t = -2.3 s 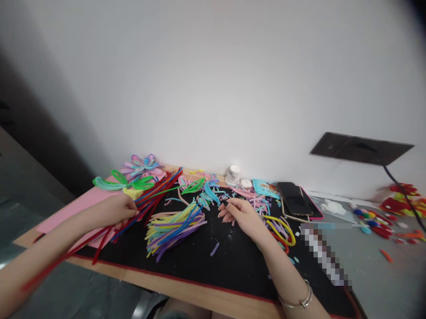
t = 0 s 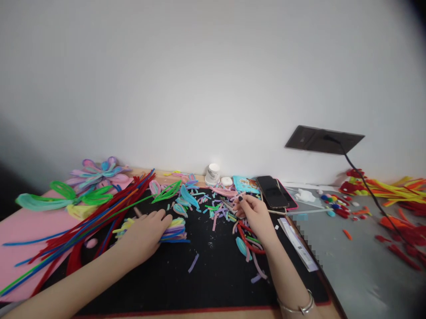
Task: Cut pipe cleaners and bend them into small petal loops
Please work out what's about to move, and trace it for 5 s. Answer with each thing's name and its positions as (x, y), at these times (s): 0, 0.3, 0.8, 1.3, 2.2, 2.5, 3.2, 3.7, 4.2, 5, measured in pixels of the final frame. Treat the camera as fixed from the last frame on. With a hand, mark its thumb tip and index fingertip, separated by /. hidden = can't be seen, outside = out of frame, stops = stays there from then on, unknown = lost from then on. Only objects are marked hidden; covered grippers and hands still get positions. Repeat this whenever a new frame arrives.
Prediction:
bundle of pastel pipe cleaners: (153, 229) (155, 226) (160, 232) (161, 235) (165, 224) (164, 222) (163, 212) (172, 212) (171, 214) (167, 215)
light blue petal loops: (186, 198) (186, 198) (183, 192) (171, 167) (173, 175) stops
green petal loop: (168, 191) (168, 191) (168, 191) (168, 191) (175, 184) (172, 184) (166, 184) stops
pink petal loop: (224, 191) (224, 191) (224, 191) (224, 191) (224, 191) (224, 191) (221, 191) (191, 165) (173, 177) (173, 177)
left hand: (154, 235)/(168, 226) (156, 232)/(169, 225) (156, 239)/(172, 230) (156, 239)/(173, 231) (164, 230)/(175, 221) (164, 227)/(176, 218) (162, 217)/(173, 210) (172, 216)/(183, 209) (172, 217)/(181, 211) (172, 219)/(182, 205)
right hand: (239, 199)/(236, 204) (208, 203)/(203, 201) (185, 195)/(183, 196) (171, 171)/(171, 170) (178, 178)/(176, 175) (156, 195)/(158, 183) (226, 187)/(224, 185) (202, 167)/(198, 170) (265, 236)/(256, 229) (248, 241)/(251, 235)

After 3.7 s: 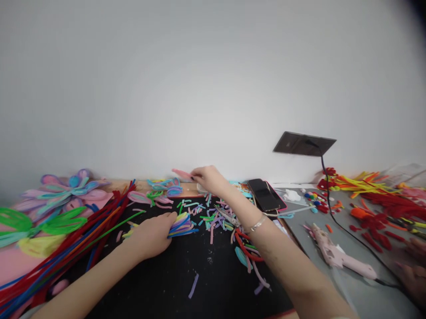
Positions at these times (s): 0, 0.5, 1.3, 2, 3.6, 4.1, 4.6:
bundle of pastel pipe cleaners: (163, 228) (162, 230) (157, 233) (156, 238) (164, 254) stops
scissors with red and yellow handles: (245, 237) (244, 233) (245, 239) (217, 189) (122, 219) stops
pink petal loop: (182, 175) (162, 190) (162, 190) (162, 190) hidden hidden hidden
teal petal loop: (241, 256) (241, 256) (240, 255) (216, 207) (163, 194) stops
pile of pipe cleaner offcuts: (220, 216) (220, 216) (220, 216) (220, 216) (220, 216) (231, 218) (239, 216)
left hand: (164, 234)/(176, 224) (165, 235)/(174, 226) (165, 238)/(175, 219) (164, 244)/(175, 227) (169, 263)/(186, 243) stops
right hand: (196, 177)/(191, 180) (262, 242)/(253, 236) (248, 251)/(250, 244) (221, 201)/(224, 201) (173, 208)/(166, 206) (195, 214)/(191, 210) (206, 212)/(199, 207)

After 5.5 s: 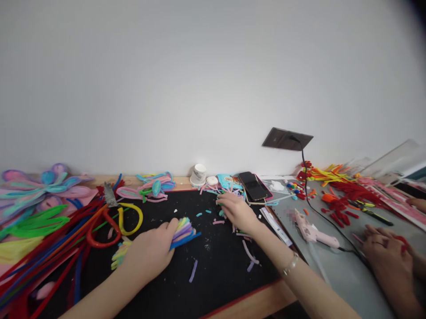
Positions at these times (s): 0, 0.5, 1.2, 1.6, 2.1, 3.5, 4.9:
bundle of pastel pipe cleaners: (156, 241) (153, 236) (153, 234) (153, 235) (152, 234) (154, 236) (160, 204)
pile of pipe cleaner offcuts: (230, 197) (237, 207) (238, 207) (238, 206) (238, 207) (237, 198) (243, 204)
left hand: (167, 243)/(177, 227) (167, 235)/(169, 224) (166, 236)/(168, 227) (167, 236)/(167, 227) (166, 235)/(167, 226) (167, 237)/(170, 226) (176, 208)/(179, 191)
right hand: (222, 210)/(214, 206) (205, 251)/(194, 249) (252, 225)/(245, 225) (255, 250)/(251, 238) (251, 236)/(247, 238) (227, 212)/(220, 208) (216, 192)/(210, 197)

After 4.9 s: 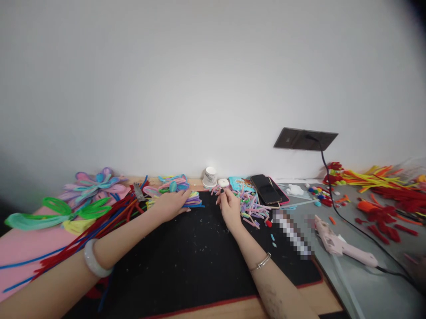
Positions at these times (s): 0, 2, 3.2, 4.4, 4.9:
yellow and mint pipe cleaner pair: hidden hidden (212, 222) (213, 231) (215, 232)
right hand: (223, 193)/(218, 197) (210, 203)/(204, 200) (214, 209)/(216, 218) (210, 218)/(211, 219) (214, 213)/(215, 217)

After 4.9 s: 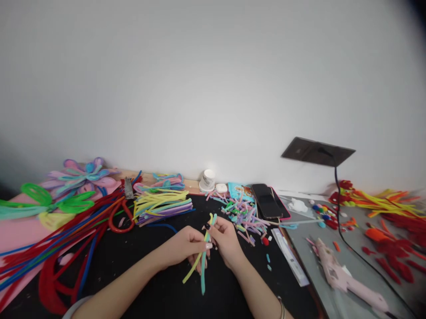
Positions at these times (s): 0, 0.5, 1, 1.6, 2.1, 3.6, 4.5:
yellow and mint pipe cleaner pair: (204, 248) (205, 250) (205, 248) (205, 251) (204, 232) (202, 237) (201, 232)
left hand: (213, 245)/(208, 258) (214, 246)/(209, 255) (212, 242)/(209, 250) (213, 246)/(208, 253) (207, 229)/(201, 236) (200, 224)/(201, 226) (200, 226)/(203, 226)
right hand: (206, 226)/(207, 230) (204, 228)/(206, 230) (208, 225)/(207, 224) (205, 227)/(207, 228) (212, 220)/(215, 223) (205, 230)/(205, 247) (205, 232)/(209, 246)

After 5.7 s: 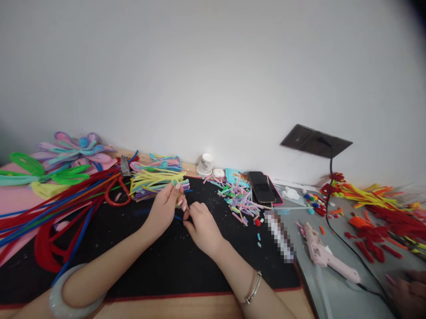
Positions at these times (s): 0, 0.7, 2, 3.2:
yellow and mint pipe cleaner pair: (177, 186) (181, 186) (194, 196) (198, 200)
short blue pipe cleaner: (177, 217) (182, 220) (212, 224) (194, 239)
left hand: (182, 184)/(183, 194) (188, 188)/(188, 194) (194, 199)/(195, 202) (191, 202)/(194, 204)
right hand: (187, 222)/(185, 220) (186, 223)/(184, 218) (202, 204)/(200, 203) (199, 208)/(200, 207)

